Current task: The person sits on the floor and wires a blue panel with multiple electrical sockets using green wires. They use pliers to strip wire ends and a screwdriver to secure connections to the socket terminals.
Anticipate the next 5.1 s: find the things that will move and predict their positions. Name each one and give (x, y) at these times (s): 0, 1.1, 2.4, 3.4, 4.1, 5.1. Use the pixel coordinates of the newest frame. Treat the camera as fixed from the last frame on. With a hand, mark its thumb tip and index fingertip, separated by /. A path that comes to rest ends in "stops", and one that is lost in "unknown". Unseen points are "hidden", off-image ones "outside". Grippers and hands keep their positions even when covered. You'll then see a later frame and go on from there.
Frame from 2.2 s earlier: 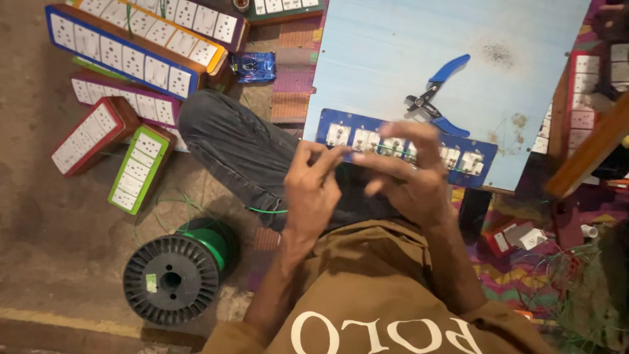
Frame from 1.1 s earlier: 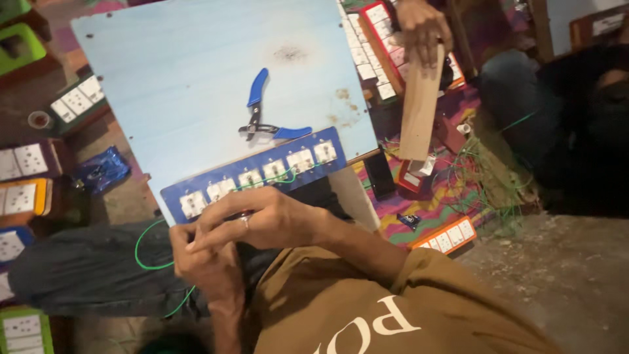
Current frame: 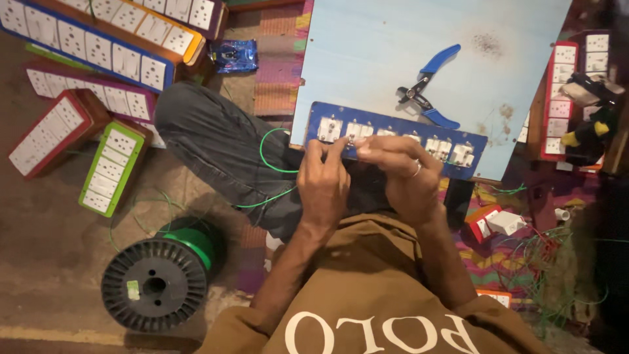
blue-handled wire stripper pliers: (419, 90) (419, 90) (434, 73) (314, 173) (359, 195) (433, 168)
amber-handled screwdriver: (366, 145) hidden (354, 101) stops
long green wire: (265, 162) (301, 164) (280, 169) (259, 154) (310, 212) (346, 205)
left hand: (338, 159)/(344, 139) (355, 149)/(328, 138) (343, 160)/(342, 143) (310, 152)/(296, 142) (308, 177)/(296, 163) (334, 145)/(314, 161)
right hand: (373, 154)/(364, 156) (358, 171)/(364, 153) (381, 106)/(383, 81) (313, 186)/(309, 177) (339, 207)/(348, 179) (390, 178)/(423, 143)

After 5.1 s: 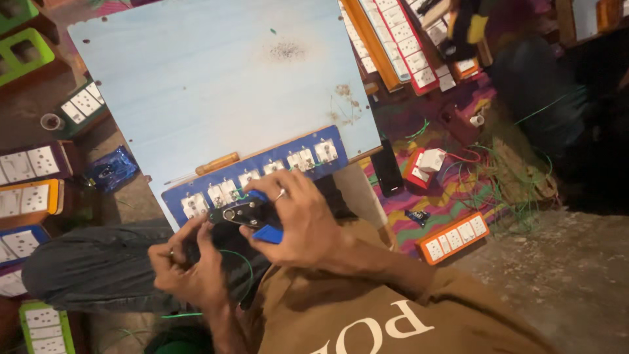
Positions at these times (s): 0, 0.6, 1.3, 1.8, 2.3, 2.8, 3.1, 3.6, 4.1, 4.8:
blue-handled wire stripper pliers: (248, 214) (254, 213) (254, 201) (256, 185) (245, 117) stops
amber-handled screwdriver: (209, 167) (209, 167) (209, 167) (209, 167) (203, 158) (269, 163) (418, 137) (419, 138) (420, 139) (244, 216)
long green wire: (246, 264) (248, 264) (193, 298) (200, 294) hidden hidden hidden hidden hidden (176, 287)
left hand: (203, 220)/(190, 245) (216, 200)/(202, 225) (226, 203)/(205, 215) (225, 192)/(195, 211) (177, 215)/(156, 240) (206, 197)/(180, 214) (200, 198)/(175, 220) (194, 206)/(174, 226) (204, 202)/(182, 223) (217, 198)/(195, 223)
right hand: (249, 228)/(252, 185) (254, 227)/(251, 175) (261, 219)/(256, 178) (257, 201)/(267, 160) (215, 158)/(221, 144) (267, 174)/(262, 156) (405, 128)/(404, 129) (407, 166)/(405, 159) (400, 129)/(404, 123) (234, 211)/(228, 202)

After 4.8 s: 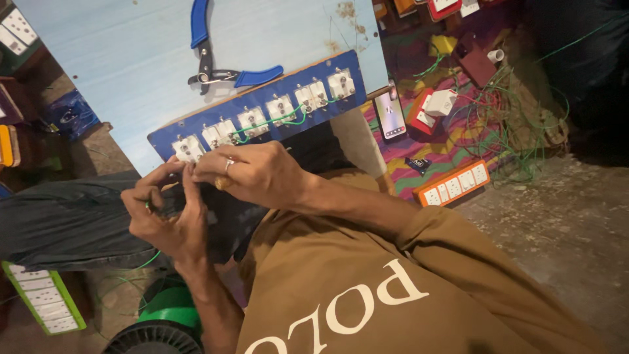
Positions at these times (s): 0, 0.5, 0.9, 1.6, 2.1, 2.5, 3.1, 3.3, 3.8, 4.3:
amber-handled screwdriver: (222, 182) (227, 180) (224, 182) (233, 182) (224, 162) hidden hidden hidden hidden hidden
long green wire: (147, 262) (152, 262) (154, 260) (136, 264) (153, 255) (157, 256) (163, 254) (164, 255) (148, 250) (152, 252)
left hand: (189, 162)/(165, 191) (191, 166)/(171, 190) (189, 167)/(169, 196) (185, 172)/(164, 191) (188, 169)/(170, 181) (117, 211)/(123, 196) (182, 186)/(162, 180) (184, 183)/(165, 176) (191, 176)/(174, 165) (178, 174)/(173, 169)
right hand: (208, 177)/(199, 167) (203, 172)/(203, 161) (207, 170)/(201, 163) (201, 173)/(194, 165) (191, 167)/(195, 144) (136, 199)/(115, 168) (162, 212)/(130, 211) (158, 222)/(131, 223) (153, 219)/(117, 226) (309, 133)/(316, 119)

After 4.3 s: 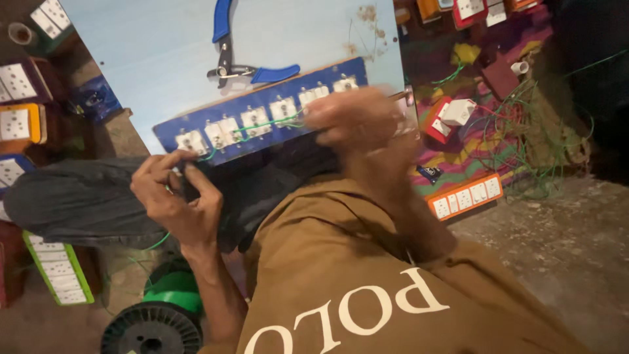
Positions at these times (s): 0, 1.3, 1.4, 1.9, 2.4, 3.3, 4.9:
amber-handled screwdriver: hidden (381, 109) (381, 115) (377, 113) (379, 112) (380, 114) (214, 112)
long green wire: (157, 242) (268, 212) (267, 214) (266, 218) (267, 219) (266, 207) (238, 236)
left hand: (190, 166)/(185, 160) (364, 123)/(346, 108) (354, 133)/(339, 118) (340, 135)/(342, 114) (345, 124)/(343, 112) (352, 116)/(353, 106) (344, 163)/(317, 134)
right hand: (325, 136)/(333, 122) (385, 118)/(381, 114) (392, 112)/(387, 107) (385, 116)/(384, 125) (388, 114)/(387, 123) (385, 123)/(391, 107) (366, 16)/(367, 9)

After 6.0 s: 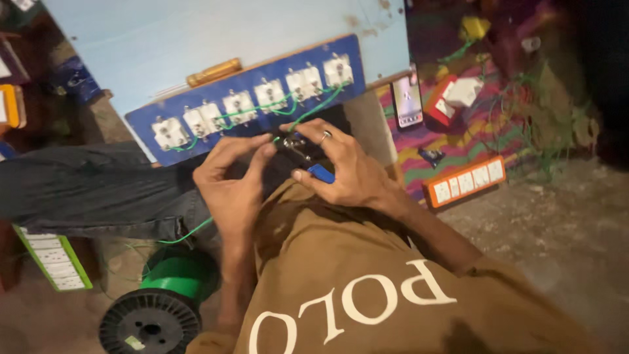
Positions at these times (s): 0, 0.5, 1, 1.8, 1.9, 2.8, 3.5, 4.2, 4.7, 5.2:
blue-handled wire stripper pliers: (305, 157) (331, 157) (369, 122) (378, 117) (393, 91) (291, 9) stops
amber-handled screwdriver: (206, 75) (206, 75) (206, 75) (206, 75) (206, 75) hidden hidden (278, 96) (275, 109) (283, 120)
long green wire: (197, 228) (208, 220) (210, 203) (226, 198) (225, 199) (206, 236) (205, 228) (188, 240) (201, 233) (202, 233)
left hand: (272, 143)/(264, 131) (311, 152)/(275, 176) (309, 122)/(289, 144) (367, 96)/(326, 100) (365, 91)/(319, 98) (275, 109)/(258, 105) (272, 102)/(257, 117) (270, 118)/(246, 114) (269, 114)/(258, 112) (271, 113)/(255, 119)
right hand: (295, 172)/(291, 129) (321, 176)/(308, 155) (353, 133)/(370, 97) (362, 123)/(362, 101) (363, 110)/(367, 84) (441, 18)/(443, 13) (427, 102)/(427, 94) (297, 71)/(296, 39) (274, 131)/(262, 105) (269, 142)/(278, 114)

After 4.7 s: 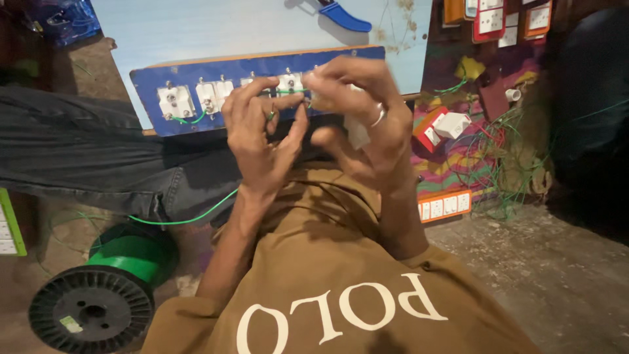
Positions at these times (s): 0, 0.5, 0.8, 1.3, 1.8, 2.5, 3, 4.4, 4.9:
amber-handled screwdriver: (322, 100) (326, 114) (317, 110) (309, 107) (357, 125) (349, 134) (350, 131) (348, 126) (345, 128)
long green wire: (204, 214) (205, 215) (194, 213) (183, 222) (196, 210) (195, 203) stops
left hand: (300, 108)/(291, 103) (302, 107)/(286, 109) (300, 109)/(286, 101) (298, 111)/(286, 107) (291, 137)/(266, 136) (289, 126)/(283, 114) (287, 128)/(289, 114) (296, 129)/(294, 114) (293, 121)/(291, 107)
right hand: (315, 122)/(319, 92) (308, 132)/(329, 105) (305, 124)/(326, 96) (389, 130)/(360, 67) (323, 110)/(332, 98) (318, 109)/(323, 99) (318, 105)/(323, 97) stops

